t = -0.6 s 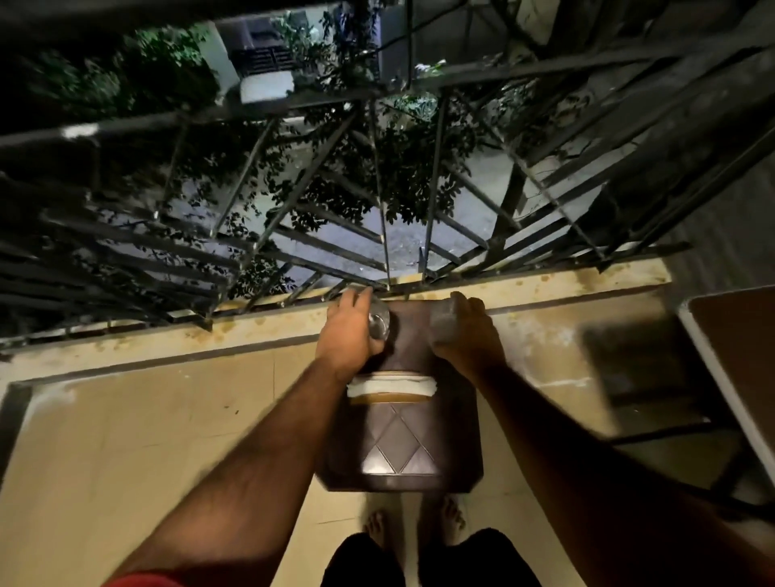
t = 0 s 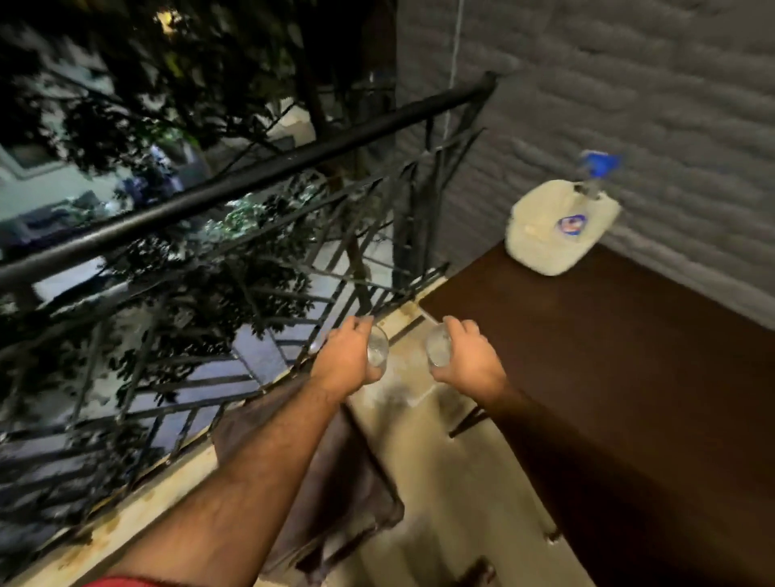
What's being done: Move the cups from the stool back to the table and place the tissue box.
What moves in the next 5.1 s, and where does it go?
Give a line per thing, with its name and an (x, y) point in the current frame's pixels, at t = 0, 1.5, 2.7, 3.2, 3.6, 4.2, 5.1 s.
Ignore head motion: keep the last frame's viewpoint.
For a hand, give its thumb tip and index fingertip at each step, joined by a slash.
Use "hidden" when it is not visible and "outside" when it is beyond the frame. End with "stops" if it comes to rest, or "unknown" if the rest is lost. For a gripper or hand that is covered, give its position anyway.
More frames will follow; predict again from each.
clear drinking glass: (375, 346) (696, 302) (715, 287) (703, 287) stops
clear drinking glass: (438, 346) (747, 343) (751, 313) stops
left hand: (391, 370)/(376, 316) (709, 313)/(714, 275) (730, 296)/(723, 259) (736, 295)/(733, 252) (691, 312)/(679, 271) (470, 372)/(442, 335) (255, 464)/(243, 432)
right hand: (436, 371)/(450, 322) (744, 335)/outside (746, 304)/outside (761, 307)/outside (713, 329)/(732, 307) (500, 369)/(492, 339) (274, 448)/(267, 424)

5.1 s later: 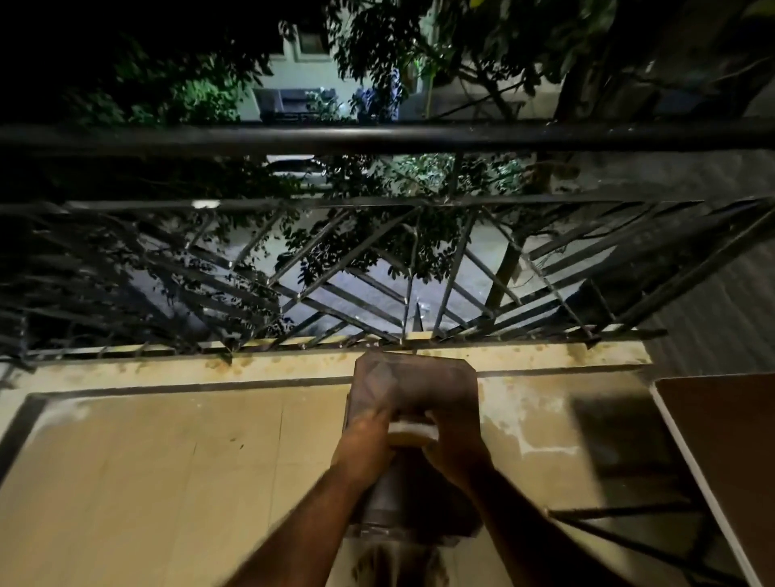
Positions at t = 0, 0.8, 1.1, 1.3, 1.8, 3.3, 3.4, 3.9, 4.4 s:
wooden tissue holder with white tissues: (412, 433) (422, 437) (523, 445) (649, 480) outside outside outside outside outside
left hand: (398, 442)/(400, 400) (410, 446)/(415, 414) (506, 444)/(514, 422) (614, 472)/(634, 446) outside outside outside outside outside
right hand: (417, 434)/(419, 404) (436, 463)/(439, 432) (536, 464)/(534, 449) (657, 499)/(653, 470) outside outside outside outside outside

